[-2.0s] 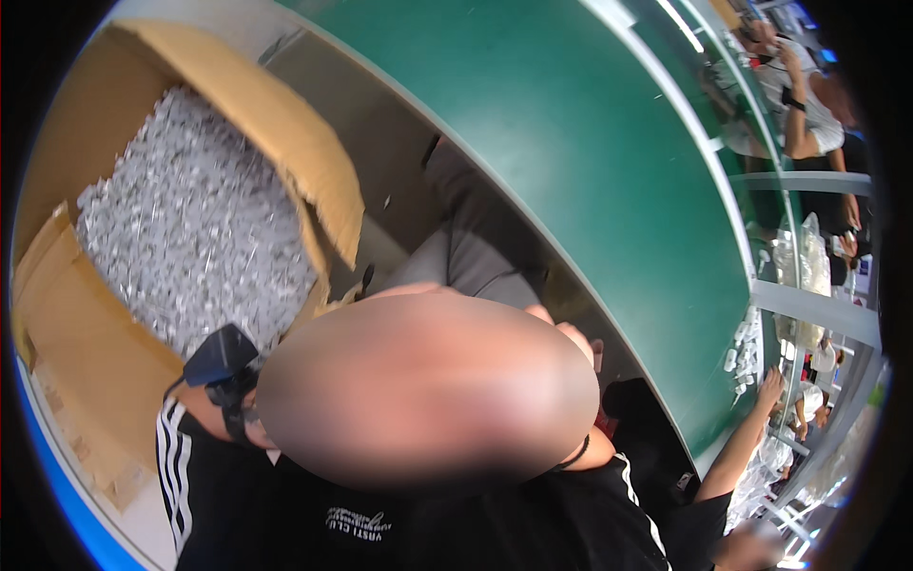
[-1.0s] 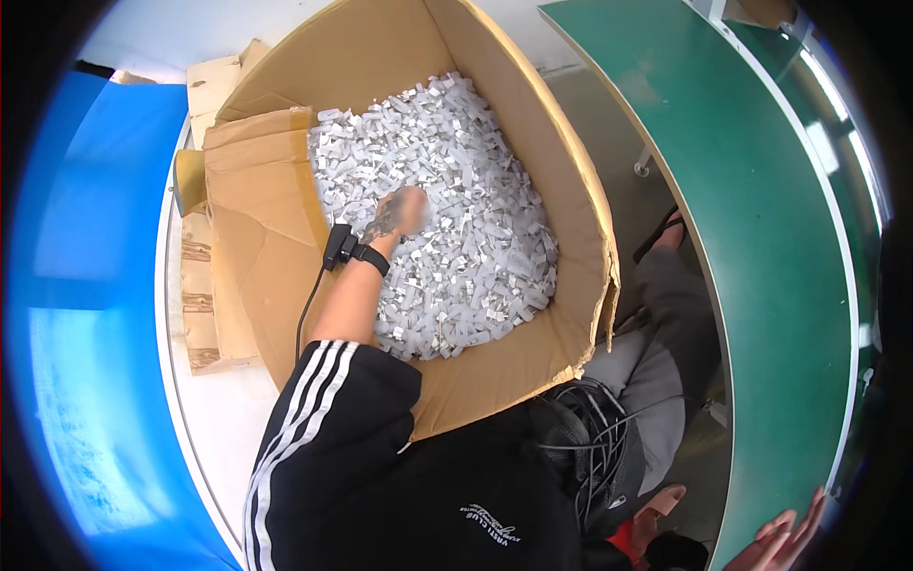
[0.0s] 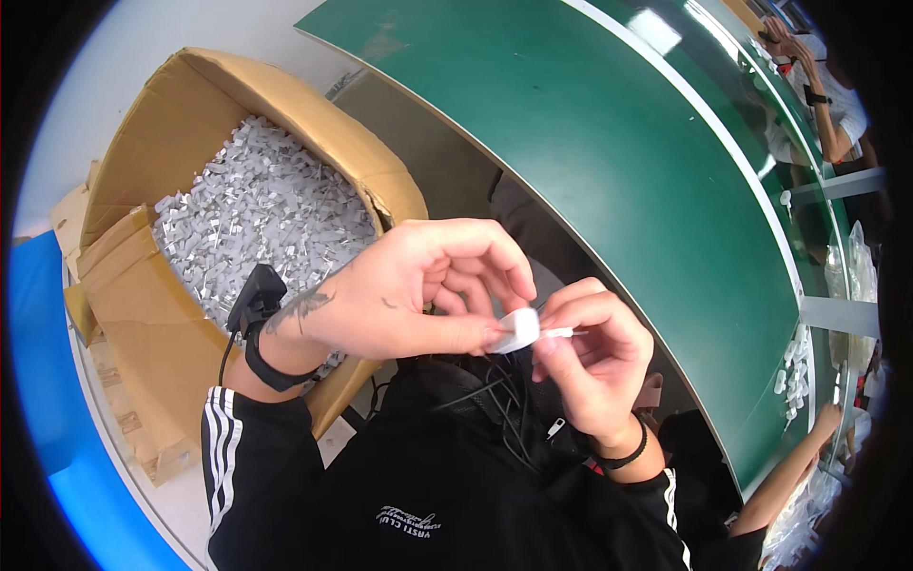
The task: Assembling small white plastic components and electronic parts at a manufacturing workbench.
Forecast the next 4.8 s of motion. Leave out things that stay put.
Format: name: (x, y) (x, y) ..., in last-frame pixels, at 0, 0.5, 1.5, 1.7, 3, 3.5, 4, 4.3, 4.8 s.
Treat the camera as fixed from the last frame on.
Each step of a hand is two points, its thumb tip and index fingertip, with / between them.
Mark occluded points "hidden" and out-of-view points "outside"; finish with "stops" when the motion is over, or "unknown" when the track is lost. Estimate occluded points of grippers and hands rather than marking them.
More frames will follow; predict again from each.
white plastic component with wires: (522, 330) (588, 372) (585, 365) (585, 365) hidden hidden hidden hidden hidden
white plastic housing: hidden hidden hidden hidden hidden hidden (261, 219) (301, 208) (315, 231)
left hand: (492, 335)/(520, 301) (559, 382)/(585, 346) (561, 379)/(580, 345) (556, 377)/(574, 351) (269, 271)/(255, 264) (263, 254)/(252, 251) (260, 200)/(266, 204) (293, 176)/(309, 183) (379, 244)/(378, 235)
right hand: (533, 344)/(542, 329) (573, 369)/(581, 354) (568, 368)/(578, 356) (560, 372)/(570, 361) unknown

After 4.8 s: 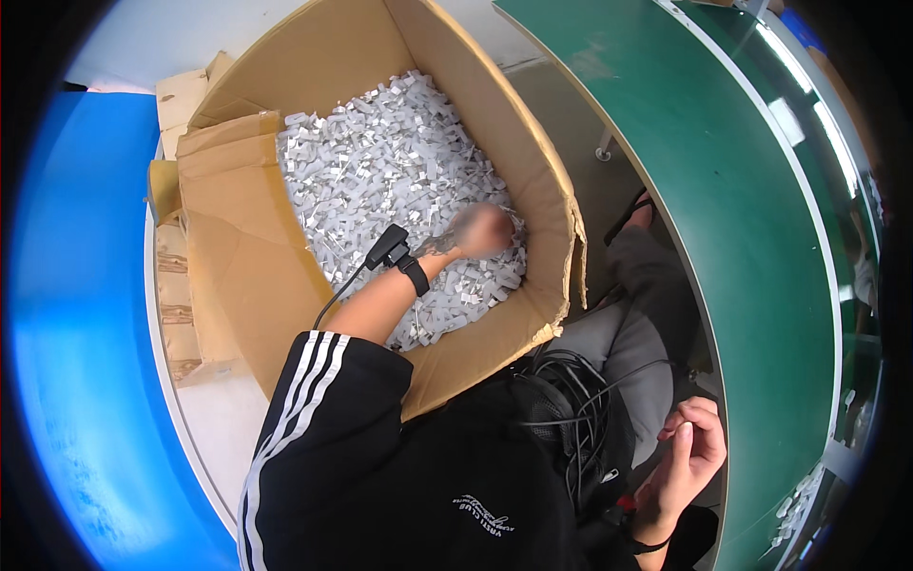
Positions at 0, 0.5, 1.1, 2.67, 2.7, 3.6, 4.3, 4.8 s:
white plastic housing: (491, 219) (555, 301) (650, 360) (675, 400) (676, 401) (690, 426) (679, 441) (700, 396)
small white insert with red and black wires: hidden (631, 336) (685, 412) (704, 430) (711, 431) (676, 460) (674, 492) (709, 442)
left hand: (506, 245)/(507, 235) (609, 327)/(616, 318) (679, 401)/(696, 385) (704, 407)/(687, 387) (721, 401)/(687, 385) (670, 404)/(730, 379) (654, 448)/(697, 438) (703, 423)/(703, 375)
right hand: (682, 422)/(683, 410) (616, 373)/(660, 309) (673, 417)/(693, 383) (702, 422)/(713, 415) (707, 421)/(719, 415) (671, 436)/(684, 436) (669, 477)/(681, 476) (703, 430)/(729, 425)

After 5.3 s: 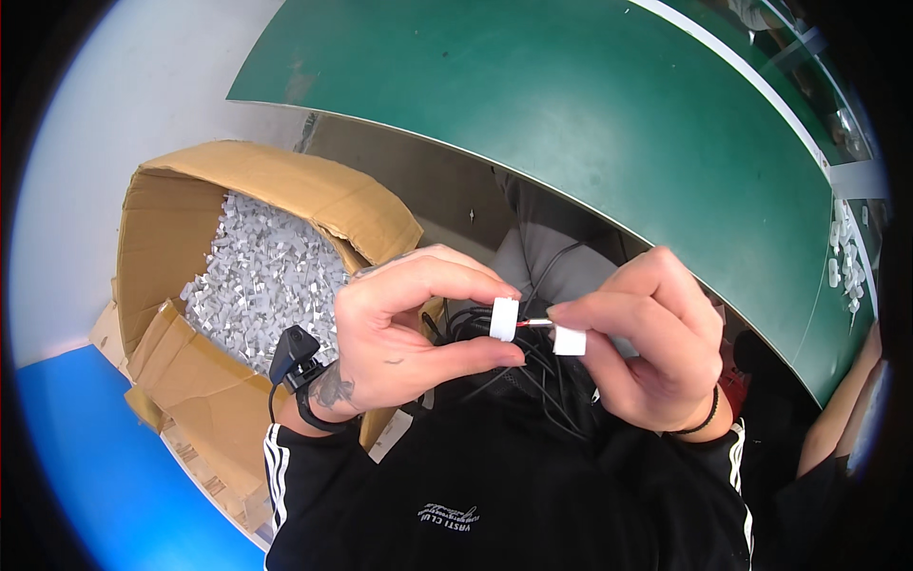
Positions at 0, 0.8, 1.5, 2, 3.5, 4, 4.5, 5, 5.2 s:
white plastic housing: (504, 318) (509, 338) (565, 361) (604, 377) hidden hidden hidden hidden hidden
small white insert with red and black wires: (565, 337) (546, 361) hidden hidden hidden hidden hidden hidden hidden
white plastic component with wires: hidden hidden hidden hidden hidden (296, 287) (527, 297) (545, 314) (552, 321)
left hand: (509, 359)/(500, 295) (512, 370)/(513, 313) (566, 373)/(582, 344) (567, 383)/(575, 343) (299, 287)/(294, 279) (271, 287)/(281, 273) (489, 344)/(479, 277) (517, 331)/(504, 278) (523, 363)/(515, 308)
right hand: (584, 324)/(574, 304) (566, 365)/(565, 322) (580, 358)/(588, 343) (589, 365)/(593, 347) (783, 76)/(780, 54) (412, 336)/(378, 237) (534, 311)/(531, 275) (558, 313)/(551, 293) (552, 330)/(568, 312)

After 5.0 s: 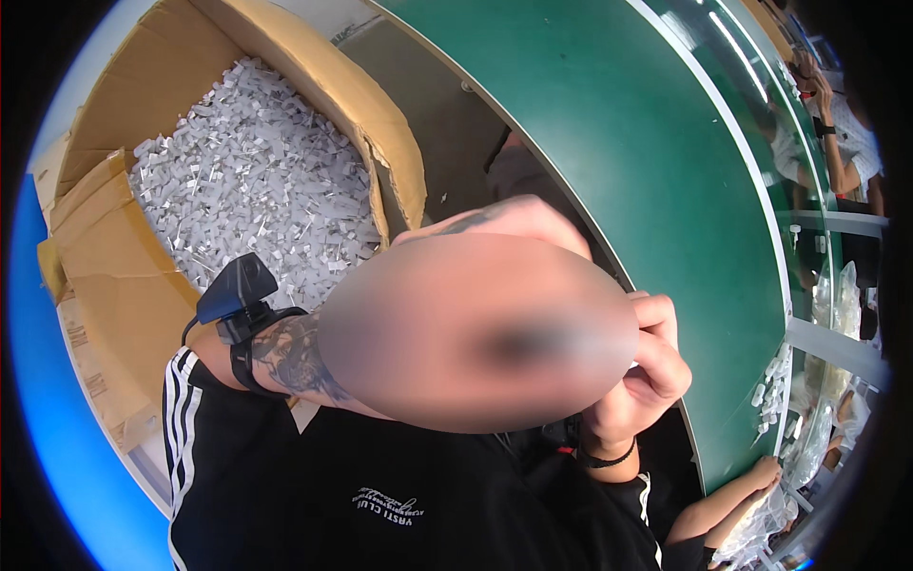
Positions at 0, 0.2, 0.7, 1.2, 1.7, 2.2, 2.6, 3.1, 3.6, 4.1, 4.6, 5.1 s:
white plastic component with wires: (589, 342) (590, 350) (627, 388) (717, 284) hidden hidden hidden hidden hidden hidden hidden hidden
white plastic component with wires: hidden hidden hidden hidden hidden hidden (311, 114) (578, 307) (591, 320) (603, 331) (629, 367) (605, 368)
left hand: (573, 351)/(599, 301) (558, 380)/(585, 330) (554, 388)/(594, 358) (354, 109)/(367, 79) (241, 168)/(236, 161) (247, 175)/(238, 171) (291, 137)/(274, 131) (542, 337)/(561, 280) (513, 306)/(547, 292) (529, 354)/(569, 326) (566, 379)/(607, 337) (559, 383)/(595, 348)
right hand: (580, 342)/(592, 324) (573, 356)/(593, 345) (574, 383)/(602, 363) (724, 283)/(722, 279) (796, 236)/(794, 229) (781, 336)/(791, 314) (553, 335)/(591, 249) (574, 311)/(598, 301) (579, 320)/(598, 312) (588, 339)/(605, 327) (584, 359)/(597, 349) (581, 362)/(589, 351)

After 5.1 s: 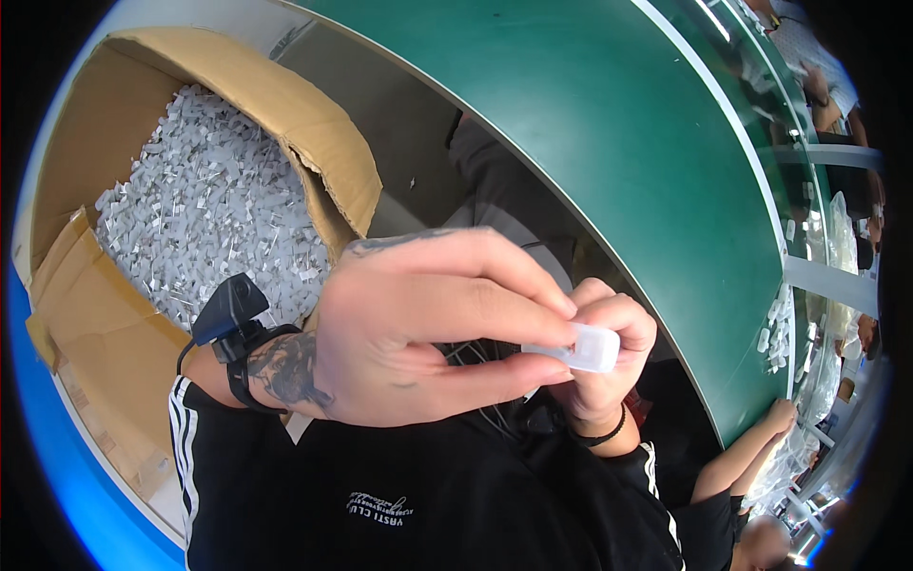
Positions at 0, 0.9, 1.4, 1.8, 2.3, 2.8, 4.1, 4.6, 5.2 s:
white plastic component with wires: hidden hidden hidden hidden (534, 257) (602, 326) (643, 297) hidden hidden
left hand: (534, 373)/(566, 333) (164, 188)/(157, 183) (186, 176)/(180, 175) (152, 166)/(158, 159) (475, 248)/(519, 200) (583, 353)/(611, 286) (421, 291)/(426, 214) (198, 186)/(188, 180) (181, 170)/(176, 168)
right hand: (560, 343)/(567, 330) (765, 133)/(755, 125) unknown

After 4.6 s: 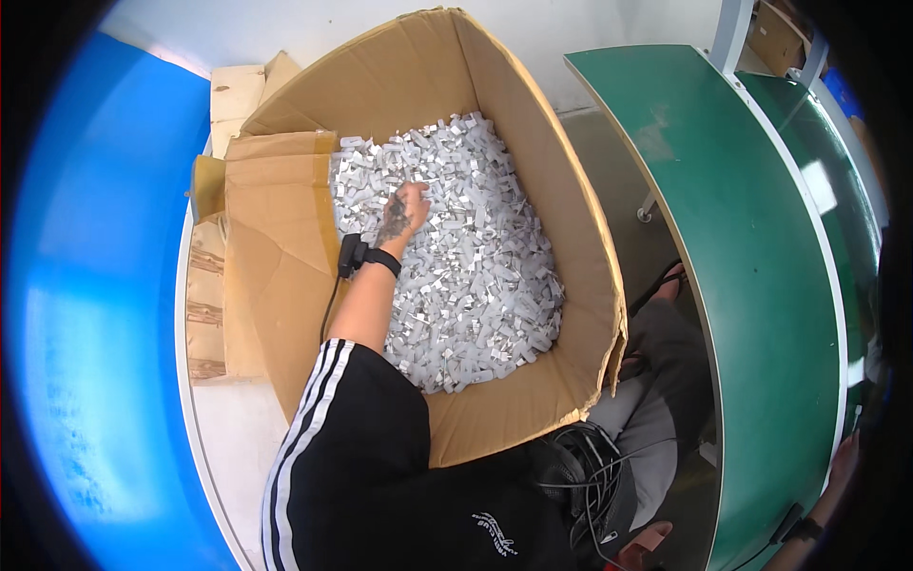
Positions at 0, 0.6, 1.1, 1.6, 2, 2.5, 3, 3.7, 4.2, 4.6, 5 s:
white plastic component with wires: hidden hidden (669, 492) (703, 524) (700, 530) (696, 536) (705, 551) (795, 495) hidden hidden hidden
left hand: (428, 203)/(422, 191) (432, 185)/(427, 178) (673, 477)/(691, 458) (663, 540)/(722, 499) (687, 526)/(722, 509) (672, 536)/(710, 518) (668, 528)/(704, 518) (662, 288)/(686, 252) (479, 219)/(469, 210) (503, 227)/(503, 214) (485, 221)/(489, 204)

